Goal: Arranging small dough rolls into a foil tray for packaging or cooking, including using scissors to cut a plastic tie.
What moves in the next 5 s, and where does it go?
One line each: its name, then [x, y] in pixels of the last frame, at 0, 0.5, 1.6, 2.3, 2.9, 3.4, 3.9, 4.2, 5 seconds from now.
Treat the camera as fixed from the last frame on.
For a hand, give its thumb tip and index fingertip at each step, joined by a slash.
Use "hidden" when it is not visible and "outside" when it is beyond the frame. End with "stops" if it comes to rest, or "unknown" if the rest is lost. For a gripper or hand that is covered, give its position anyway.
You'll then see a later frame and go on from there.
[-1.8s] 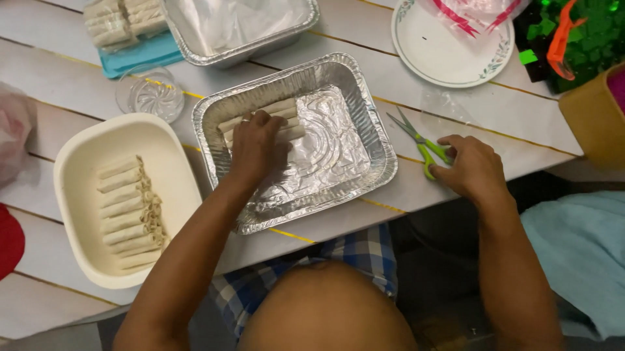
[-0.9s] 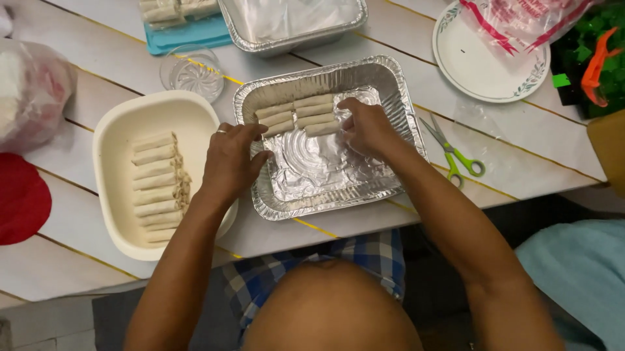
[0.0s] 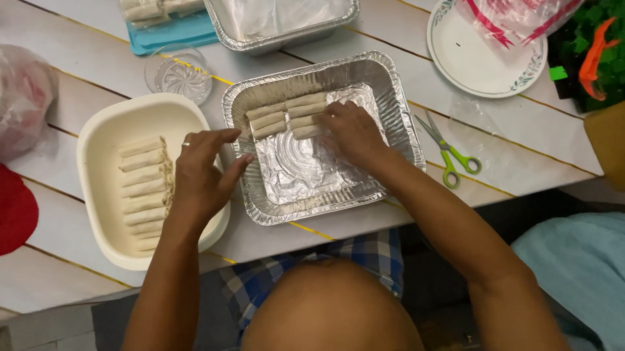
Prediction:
small dough roll: [309, 132] [302, 134] [270, 137] stops
left hand: [249, 158]/[239, 133] [214, 177]/[197, 157] [199, 197]/[181, 179] [195, 199]/[180, 182] [166, 203]/[143, 188] [142, 204]/[119, 189] [92, 174]/[81, 159] [123, 152]/[127, 139] [144, 147]/[147, 136]
right hand: [326, 140]/[319, 122] [317, 139]/[317, 131] [292, 141]/[287, 117] [277, 142]/[280, 133] [306, 156]/[304, 118] [306, 165]/[303, 128] [307, 174]/[300, 133] [305, 179]/[303, 142] [327, 175]/[326, 139]

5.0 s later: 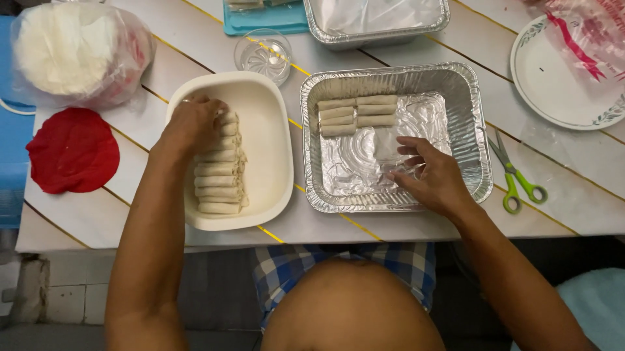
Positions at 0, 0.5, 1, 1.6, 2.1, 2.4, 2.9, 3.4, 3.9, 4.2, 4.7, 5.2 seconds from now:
small dough roll: [225, 116] [222, 116] [259, 139] [340, 183] [340, 185] [335, 184] [341, 184] [347, 184] [381, 161] [389, 138] [380, 133] [383, 132]
left hand: [218, 121]/[222, 111] [219, 121]/[223, 111] [261, 139]/[267, 124] [341, 191]/[345, 167] [335, 194]/[331, 171] [333, 192]/[328, 170] [336, 192]/[330, 167] [344, 193]/[337, 166] [348, 191]/[337, 156] [353, 196]/[350, 162] [354, 199]/[352, 168] [359, 198]/[354, 167]
right hand: [394, 176]/[399, 141] [394, 177]/[398, 141] [353, 187]/[354, 142] [344, 191]/[342, 165] [350, 199]/[350, 158] [355, 202]/[359, 155] [353, 204]/[355, 157] [355, 192]/[353, 172] [383, 168]/[383, 147] [392, 138]/[395, 127] [385, 140]/[391, 122] [389, 143]/[403, 113]

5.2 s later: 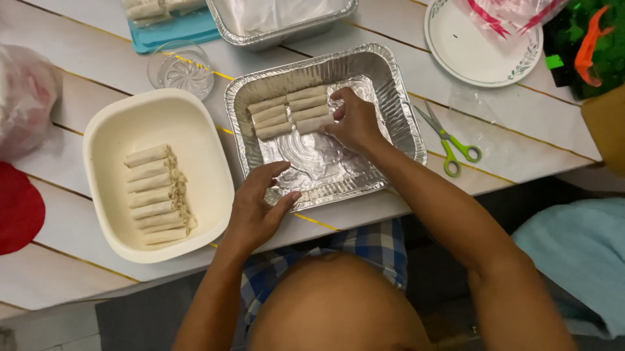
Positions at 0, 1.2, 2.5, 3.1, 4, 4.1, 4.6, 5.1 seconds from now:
small dough roll: [147, 156] [147, 156] [149, 156] [183, 153] [286, 180] stops
left hand: [299, 194]/[288, 165] [211, 187]/[194, 163] [141, 163]/[145, 152] [188, 160]/[194, 148] [281, 186]/[278, 157] [281, 188]/[279, 157] [293, 207]/[281, 167] [282, 192]/[269, 171]
right hand: [326, 133]/[333, 101] [337, 136]/[339, 96] [332, 145]/[334, 107] [303, 170]/[301, 124] [287, 202]/[279, 157] [287, 199]/[280, 161] [295, 190]/[292, 168] [293, 196]/[292, 170]

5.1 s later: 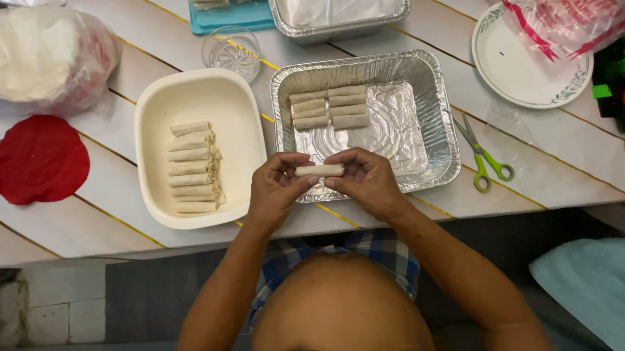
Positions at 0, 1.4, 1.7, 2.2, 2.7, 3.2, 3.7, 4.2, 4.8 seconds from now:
left hand: [315, 179]/[304, 157] [328, 180]/[317, 166] [330, 190]/[320, 173] [330, 190]/[324, 175] stops
right hand: [325, 184]/[327, 160] [330, 181]/[333, 160] [324, 180]/[323, 166] [324, 177]/[320, 173] [323, 179]/[321, 172] [323, 180]/[321, 170] [325, 180]/[321, 173] [326, 181]/[327, 157] [328, 180]/[321, 175]

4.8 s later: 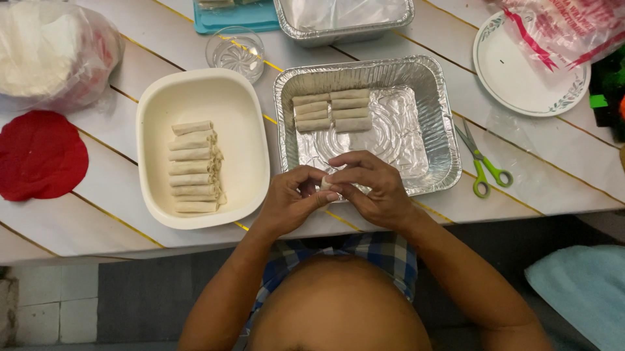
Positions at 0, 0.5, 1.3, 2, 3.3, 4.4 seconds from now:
small dough roll: [326, 183] [326, 178] [329, 180] [331, 183] [334, 187] [326, 134]
left hand: [336, 196]/[330, 182] [326, 177]/[322, 165] [325, 182]/[319, 165] [333, 191]/[328, 172] [341, 192]/[337, 173] [315, 136]/[319, 129]
right hand: [334, 184]/[328, 179] [329, 211]/[338, 153] [337, 190]/[338, 168] [341, 191]/[350, 163] [347, 189]/[356, 180] [402, 187]/[428, 160]

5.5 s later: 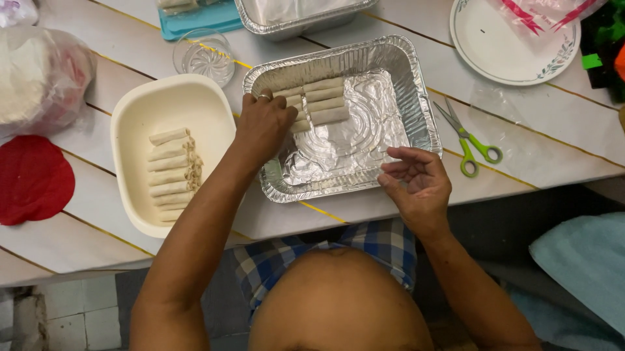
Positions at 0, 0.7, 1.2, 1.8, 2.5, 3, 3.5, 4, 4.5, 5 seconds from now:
green-handled scissors: [463, 135] [463, 135] [463, 135] [463, 135] [463, 135] [463, 135] [466, 134] [463, 160] [462, 178] [491, 181]
small dough roll: [298, 127] [300, 136] [315, 147] [338, 178] [339, 177] [349, 169] [402, 154] [415, 152] [427, 151] [428, 148]
left hand: [284, 123]/[289, 119] [294, 142]/[296, 128] [314, 154]/[313, 144] [347, 183]/[345, 165] [349, 182]/[351, 166] [358, 176]/[359, 160] [413, 162]/[416, 148] [424, 159]/[426, 143] [436, 159]/[439, 143] [438, 158]/[440, 142]
right hand: [380, 179]/[402, 151] [375, 182]/[395, 153] [369, 185]/[389, 155] [349, 189]/[363, 167] [358, 183]/[363, 169] [456, 160]/[464, 152] [478, 164]/[493, 147] [475, 192]/[488, 175] [479, 207]/[485, 184] [480, 213]/[493, 186]

